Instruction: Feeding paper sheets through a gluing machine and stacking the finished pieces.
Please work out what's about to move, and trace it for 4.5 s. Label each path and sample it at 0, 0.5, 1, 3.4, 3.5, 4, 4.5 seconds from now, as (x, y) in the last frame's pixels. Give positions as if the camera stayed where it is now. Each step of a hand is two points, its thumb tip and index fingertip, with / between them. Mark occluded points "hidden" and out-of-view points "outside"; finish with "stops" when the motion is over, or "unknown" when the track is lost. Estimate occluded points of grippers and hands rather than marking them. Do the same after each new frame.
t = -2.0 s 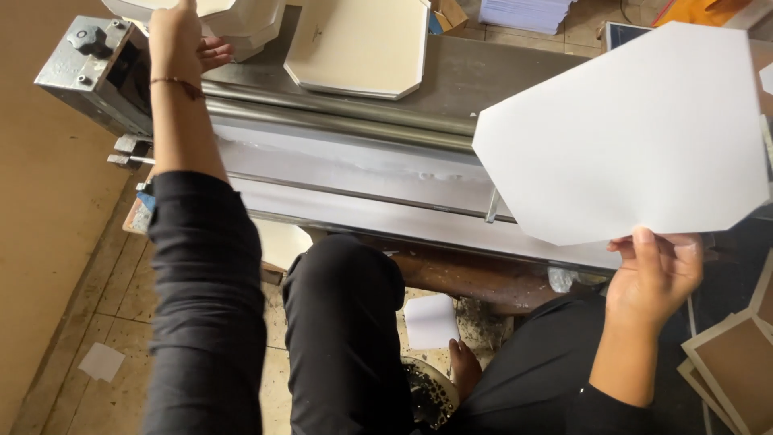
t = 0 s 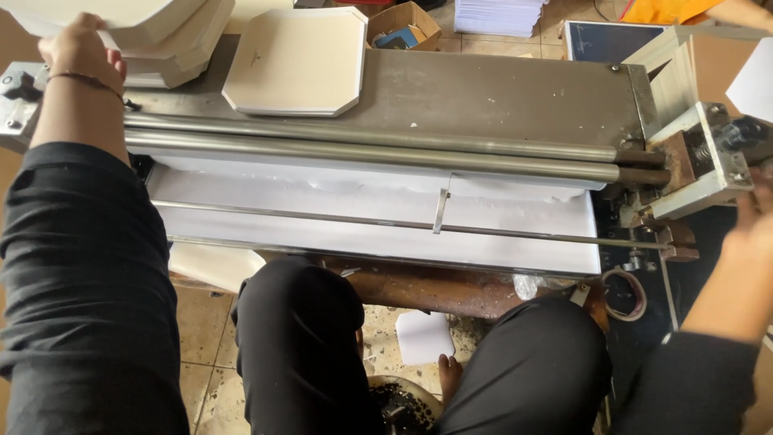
bundle of cream paper sheets: (103, 14) (148, 33) (163, 46) (295, 80) (285, 69) (274, 68) (274, 68)
left hand: (98, 25)/(70, 44) (97, 25)/(115, 20) outside (338, 65)/(307, 73) (349, 69)/(311, 49) (357, 91)/(328, 53) (330, 72)/(332, 86)

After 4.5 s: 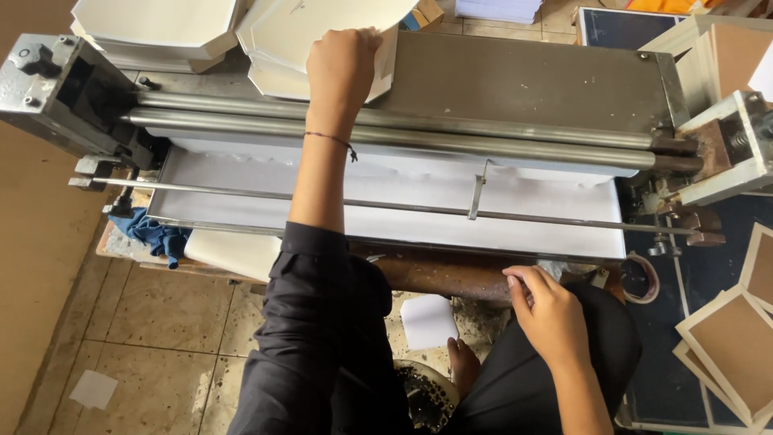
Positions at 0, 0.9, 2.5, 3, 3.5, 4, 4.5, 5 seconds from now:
octagonal paper sheet: (324, 22) (456, 53) (744, 327) (749, 126) (751, 55) stops
octagonal paper sheet: hidden hidden (334, 54) (337, 23) (336, 15) (468, 33) (498, 76) (505, 160)
left hand: (360, 48)/(362, 63) (494, 97)/(457, 94) (389, 67)/(364, 68) (382, 66)/(365, 31) (370, 54)/(362, 36) (496, 79)/(487, 57) (519, 84)/(481, 89) (399, 54)/(368, 16)
right hand: (513, 282)/(507, 273) (509, 279)/(506, 271) (760, 264)/(761, 259) unknown

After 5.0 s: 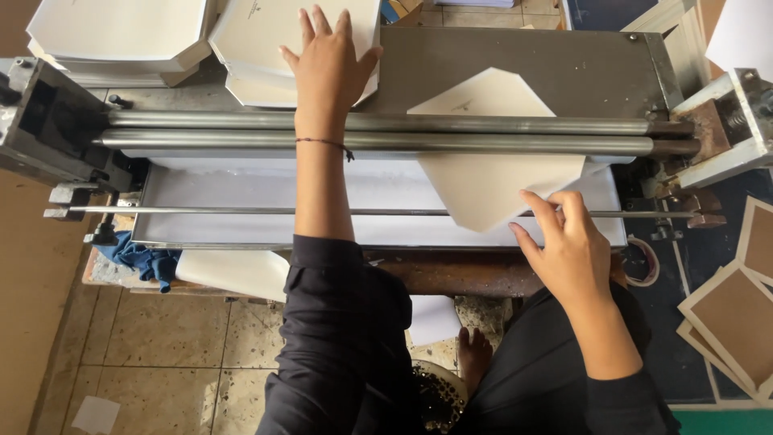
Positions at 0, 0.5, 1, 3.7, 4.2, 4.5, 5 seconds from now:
octagonal paper sheet: (498, 155) (502, 165) (626, 97) (710, 16) stops
octagonal paper sheet: (296, 27) (298, 21) (296, 14) (299, 15) (301, 11) (299, 18) (333, 10)
left hand: (380, 50)/(345, 13) (373, 68)/(346, 39) (368, 44)/(337, 61) (359, 50)/(346, 30) (356, 40)/(348, 30) (339, 27)/(334, 47) (391, 18)/(387, 27)
right hand: (522, 221)/(527, 198) (588, 237)/(568, 240) (659, 186)/(669, 198) unknown

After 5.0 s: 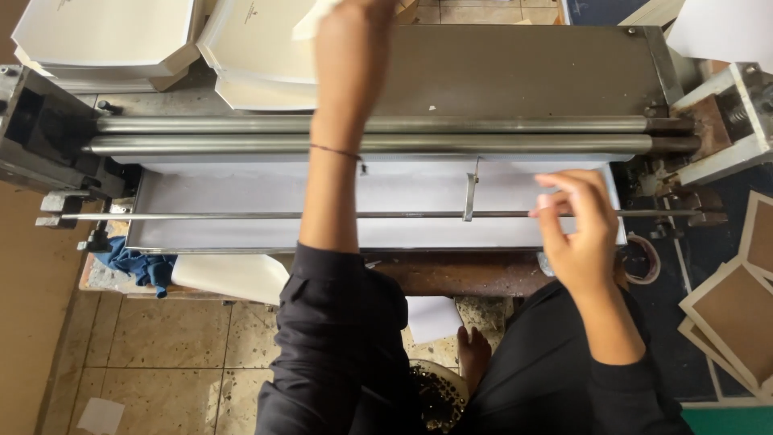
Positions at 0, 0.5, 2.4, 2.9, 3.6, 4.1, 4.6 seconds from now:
octagonal paper sheet: (329, 12) (457, 50) (657, 149) (679, 113) (721, 47) stops
octagonal paper sheet: hidden (293, 34) (291, 26) (298, 24) (303, 25) (361, 22) (537, 86)
left hand: (389, 19)/(385, 29) (471, 87)/(451, 105) (340, 25)/(330, 56) (351, 44)/(336, 67) (358, 39)/(345, 61) (413, 39)/(414, 42) (571, 162)/(577, 124)
right hand: (549, 194)/(543, 181) (542, 198)/(539, 179) (742, 224)/(740, 220) unknown

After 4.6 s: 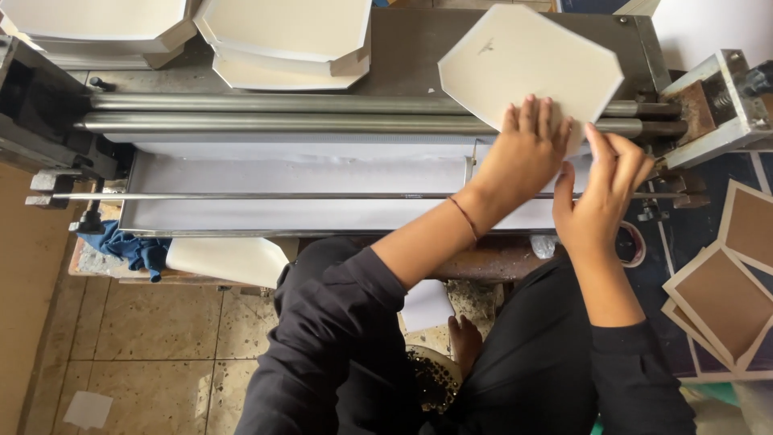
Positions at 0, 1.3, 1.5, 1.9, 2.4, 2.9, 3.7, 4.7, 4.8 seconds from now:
left hand: (561, 152)/(567, 114) (563, 150)/(581, 116) (564, 148)/(581, 116) (564, 153)/(572, 119) (562, 154)/(568, 120) (556, 157)/(563, 125) (556, 156)/(558, 123) (558, 141)/(573, 107) (554, 132)/(564, 101)
right hand: (579, 167)/(586, 128) (630, 109)/(631, 76) (600, 56)/(587, 29) (559, 51)/(539, 49) (565, 54)/(551, 64) (557, 54)/(560, 53) (552, 51)/(555, 58) (630, 39)/(620, 45) (650, 35)/(625, 40)

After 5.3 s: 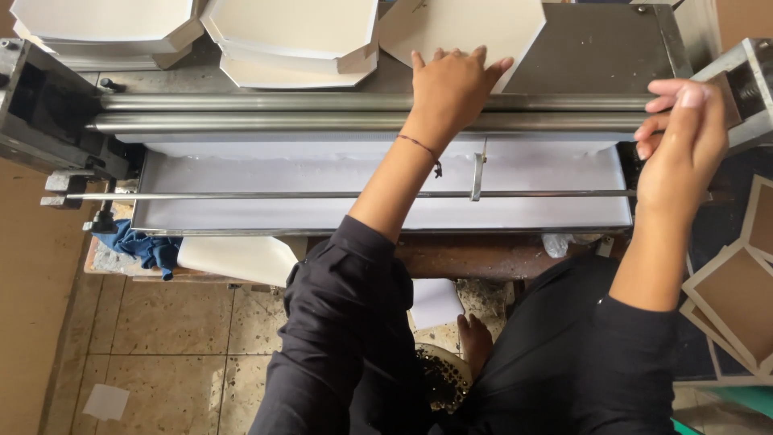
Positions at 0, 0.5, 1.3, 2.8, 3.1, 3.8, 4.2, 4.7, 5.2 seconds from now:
octagonal paper sheet: (464, 31) (492, 54) (504, 195) outside stops
octagonal paper sheet: hidden (296, 15) (313, 11) outside (466, 29) (496, 97) (495, 167) (584, 195) (623, 98)
left hand: (509, 63)/(479, 64) (502, 54)/(473, 78) (388, 47)/(369, 29) (435, 10)/outside (488, 65)/(474, 46) (448, 16)/(439, 16) (334, 17)/(315, 16) (368, 34)/(336, 30) (339, 31)/(336, 30)
right hand: (694, 92)/(655, 89) (580, 163)/(572, 152) (569, 228)/(560, 233) unknown

